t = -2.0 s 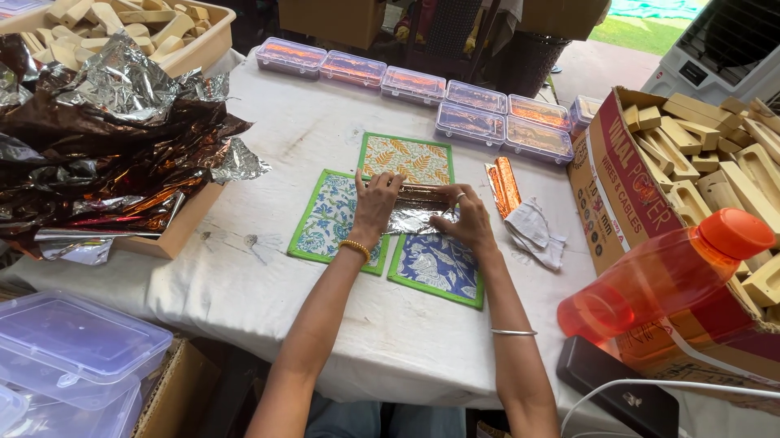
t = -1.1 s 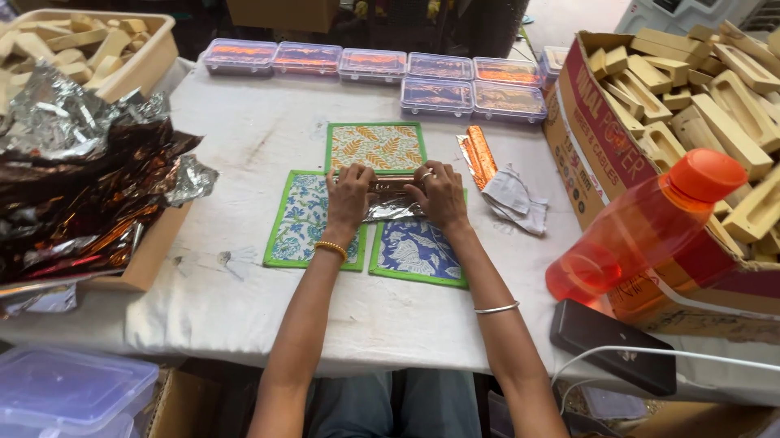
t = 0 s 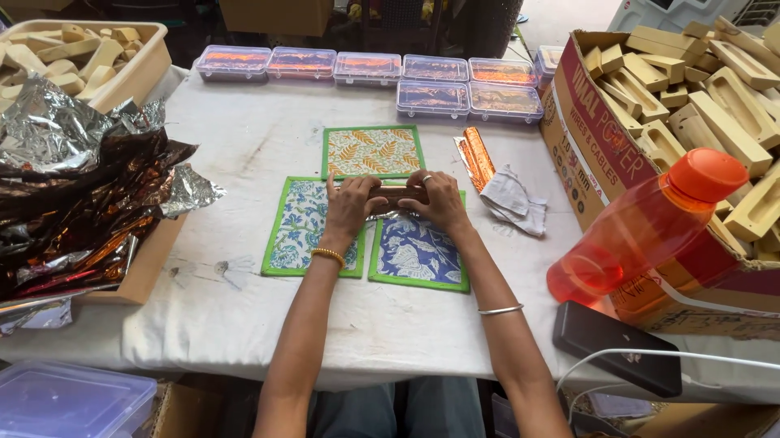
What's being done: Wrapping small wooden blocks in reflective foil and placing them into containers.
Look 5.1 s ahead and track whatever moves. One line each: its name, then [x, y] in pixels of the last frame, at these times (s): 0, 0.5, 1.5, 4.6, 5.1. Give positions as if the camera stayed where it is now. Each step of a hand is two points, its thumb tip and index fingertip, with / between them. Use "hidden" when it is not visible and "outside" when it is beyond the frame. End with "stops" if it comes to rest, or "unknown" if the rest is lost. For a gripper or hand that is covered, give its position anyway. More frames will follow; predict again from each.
dark copper foil-wrapped block: [394, 193] [395, 193] [390, 187] [457, 153] [457, 153]

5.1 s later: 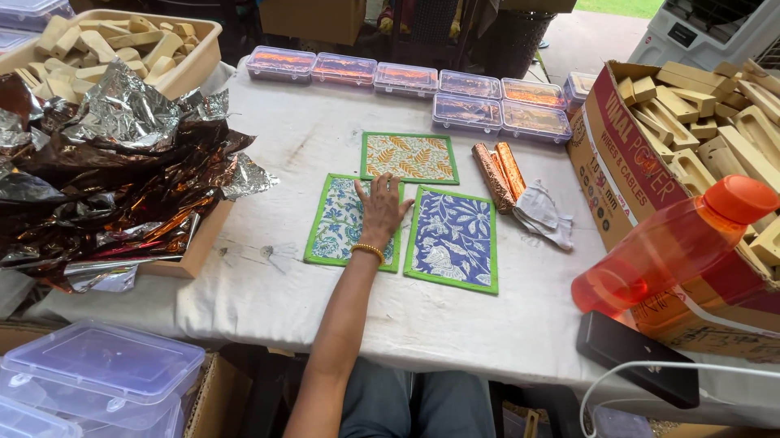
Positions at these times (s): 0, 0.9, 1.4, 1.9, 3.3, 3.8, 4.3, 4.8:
dark copper foil-wrapped block: [491, 175] [491, 175] [491, 175] [491, 175] [491, 175] [491, 175] [487, 164] [478, 164]
clear plastic hinged container: hidden [451, 205] [418, 179] [421, 180] [430, 201] [420, 191] [416, 185] [416, 184]
left hand: [414, 203]/[397, 179] [379, 165]/[389, 167] [380, 162]/[370, 150] [375, 162]/[377, 153] [408, 231]/[405, 161] [407, 223]/[398, 179] [407, 200]/[390, 170] [407, 202]/[389, 173]

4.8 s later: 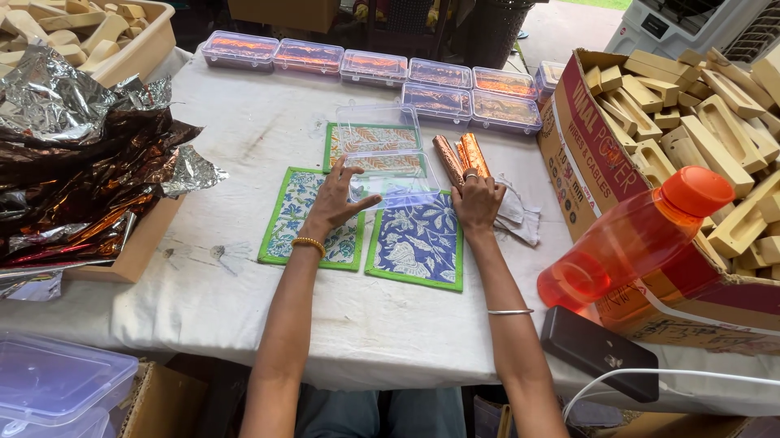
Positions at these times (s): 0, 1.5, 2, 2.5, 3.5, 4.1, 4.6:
dark copper foil-wrapped block: [451, 164] [406, 191] stops
clear plastic hinged container: [390, 184] [402, 204] stops
white cloth: [519, 214] [519, 214] [519, 214] [519, 214] [508, 212] [543, 223] [543, 223]
right hand: [453, 189]/[468, 177] [422, 200]/[432, 184] [413, 209]/[422, 191] [415, 200]/[421, 185] [484, 179]/[512, 178] [491, 174]/[507, 164] [460, 191]/[482, 178]

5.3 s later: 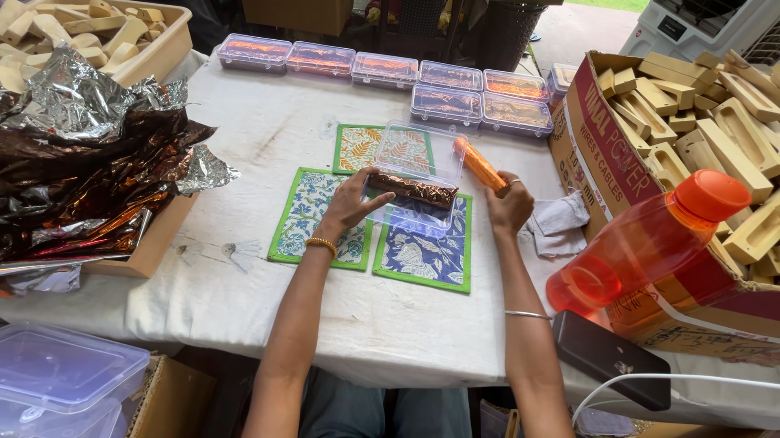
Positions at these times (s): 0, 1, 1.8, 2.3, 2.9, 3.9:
orange foil-wrapped block: [480, 165] [415, 194] [403, 203] [403, 202] [410, 203] [411, 210]
left hand: [393, 199]/[378, 171] [375, 178]/[362, 164] [381, 181]/[362, 162] [382, 183]/[365, 165] [398, 220]/[377, 166] [397, 221]/[368, 160]
right hand: [487, 186]/[502, 171] [439, 194]/[448, 184] [429, 213]/[437, 208] [423, 196]/[439, 199] [457, 178]/[465, 167] [441, 215]/[440, 181]

